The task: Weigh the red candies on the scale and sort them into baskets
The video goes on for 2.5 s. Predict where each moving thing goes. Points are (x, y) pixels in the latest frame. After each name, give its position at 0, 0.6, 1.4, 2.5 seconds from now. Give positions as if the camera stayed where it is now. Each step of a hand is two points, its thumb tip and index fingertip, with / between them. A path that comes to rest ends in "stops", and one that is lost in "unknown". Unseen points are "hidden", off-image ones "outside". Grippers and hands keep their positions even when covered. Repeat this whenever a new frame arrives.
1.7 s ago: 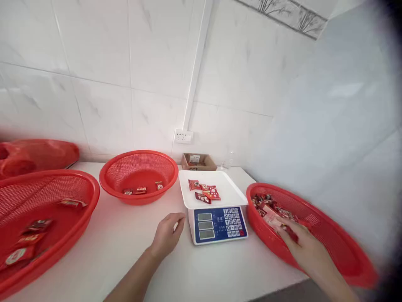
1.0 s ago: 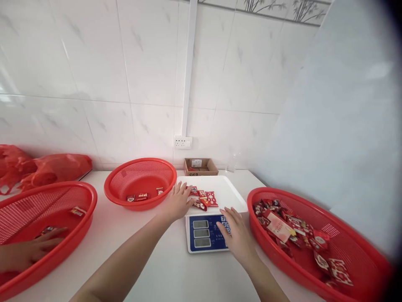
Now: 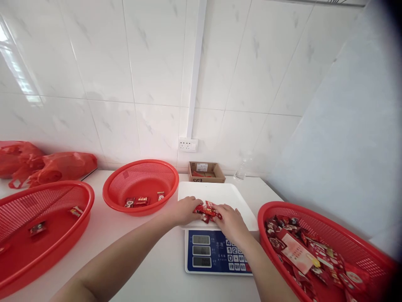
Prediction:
bunch of small red candies: (208, 211) (206, 213) (204, 212) (215, 216)
left hand: (204, 216)/(203, 205) (206, 226)/(207, 207) (199, 221)/(199, 208) (204, 210)/(205, 211)
right hand: (216, 216)/(211, 206) (210, 218)/(207, 201) (207, 210)/(205, 199) (224, 203)/(220, 206)

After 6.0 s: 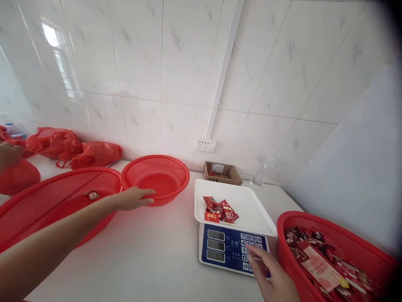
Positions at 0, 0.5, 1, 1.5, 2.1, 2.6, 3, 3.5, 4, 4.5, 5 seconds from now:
bunch of small red candies: (219, 211) (216, 209) (222, 212) (224, 209) (222, 211) (209, 196) (167, 193) stops
flat pink and red packet: (323, 268) (323, 268) (323, 268) (323, 268) (323, 268) (323, 268) (323, 268) (323, 268) (319, 264) (340, 256) (206, 200)
left hand: (150, 197)/(154, 192) (198, 214)/(204, 200) (218, 210)/(219, 209) (221, 214)/(220, 206) (221, 216)/(223, 200) (210, 196)/(211, 192) (184, 185)/(184, 180) (211, 203)/(215, 199) unknown
right hand: (246, 250)/(242, 242) (220, 217)/(218, 200) (229, 214)/(224, 202) (229, 213)/(225, 202) (228, 212)/(220, 202) (232, 201)/(232, 193) (225, 204)/(228, 189) (212, 215)/(220, 186) (308, 251)/(305, 230) (335, 248)/(323, 236) (295, 229)/(288, 218)

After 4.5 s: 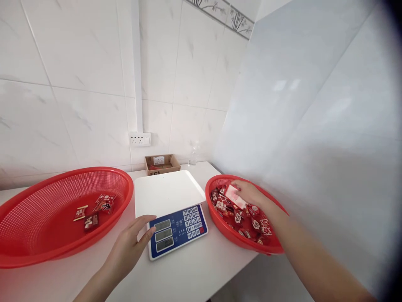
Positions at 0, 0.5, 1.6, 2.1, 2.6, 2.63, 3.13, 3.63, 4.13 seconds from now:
flat pink and red packet: (236, 196) (149, 199) stops
bunch of red and white candies: hidden hidden (241, 209) (236, 190) (173, 189) (173, 189) (168, 193) (165, 199) (157, 201)
left hand: (153, 226)/(156, 220) (143, 227)/(143, 216) (153, 237)/(155, 230) (153, 237)/(156, 232) (139, 240)/(146, 236) (137, 240)/(144, 236) (139, 240)/(146, 237) (136, 242)/(144, 238) (138, 244)/(146, 241)
right hand: (232, 193)/(227, 188) (214, 191)/(211, 185) (242, 217)/(236, 212) (232, 188)/(230, 185) (172, 183)/(172, 179) (173, 181)/(173, 178) (167, 187)/(168, 187) (164, 193)/(166, 195) (159, 196)/(151, 190)

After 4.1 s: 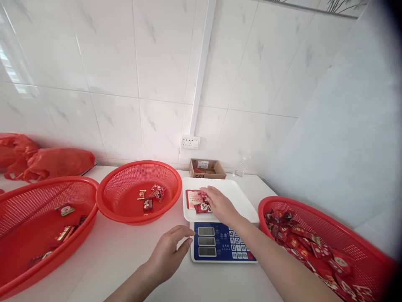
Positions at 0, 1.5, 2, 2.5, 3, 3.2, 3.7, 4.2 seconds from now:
left hand: (189, 239)/(196, 238) (169, 265)/(173, 262) (172, 267)/(175, 264) (171, 266)/(177, 264) (165, 270)/(173, 266) (161, 268)/(169, 265) (172, 268)/(180, 264) (162, 236)/(166, 222)

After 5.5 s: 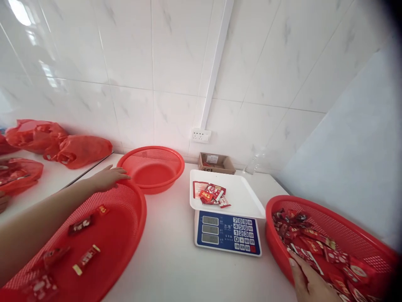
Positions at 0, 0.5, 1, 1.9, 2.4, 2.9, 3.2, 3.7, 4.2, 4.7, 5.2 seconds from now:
small round red basket: (151, 169) (157, 176) (153, 172) stops
large red basket: (79, 243) (58, 199) stops
flat pink and red packet: (200, 189) (200, 189) (200, 189) (200, 189) (204, 195) (202, 195) (191, 164) (158, 186) stops
bunch of red and white candies: (215, 195) (215, 195) (215, 195) (214, 193) (215, 191) (215, 192) (221, 191) (206, 179) (150, 177) stops
left hand: (115, 184)/(129, 180) (158, 202)/(162, 197) (188, 196)/(191, 189) (185, 176)/(184, 176) (205, 199)/(207, 184) (206, 191)/(206, 186) (190, 169)/(192, 163) (171, 193)/(174, 188) (168, 193)/(171, 187) (166, 200)/(171, 192) (165, 201)/(171, 193)

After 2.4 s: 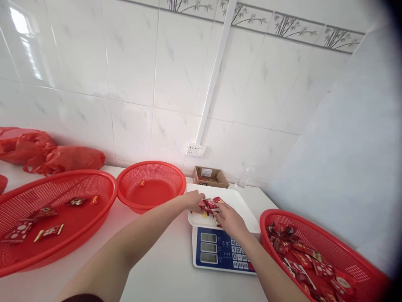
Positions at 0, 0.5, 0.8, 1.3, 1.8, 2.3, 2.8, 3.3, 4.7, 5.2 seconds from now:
flat pink and red packet: (201, 210) (198, 210) (188, 179) (154, 201) stops
bunch of red and white candies: (212, 206) (213, 207) (218, 206) (205, 194) (149, 193) stops
handful of red candy packets: hidden hidden hidden hidden hidden hidden hidden hidden (310, 250) (232, 201)
left hand: (203, 215)/(205, 198) (204, 206)/(203, 200) (188, 184)/(191, 178) (169, 209)/(172, 203) (167, 209)/(169, 203) (164, 217)/(169, 208) (164, 217)/(169, 209) (163, 217)/(169, 208) (202, 214)/(203, 205) (197, 216)/(201, 207)
right hand: (216, 211)/(213, 204) (214, 208)/(209, 200) (219, 201)/(217, 197) (207, 190)/(206, 190) (205, 199)/(208, 187) (207, 191)/(209, 188) (213, 218)/(213, 211) (189, 185)/(190, 173) (306, 249)/(301, 242) (229, 197)/(230, 193)

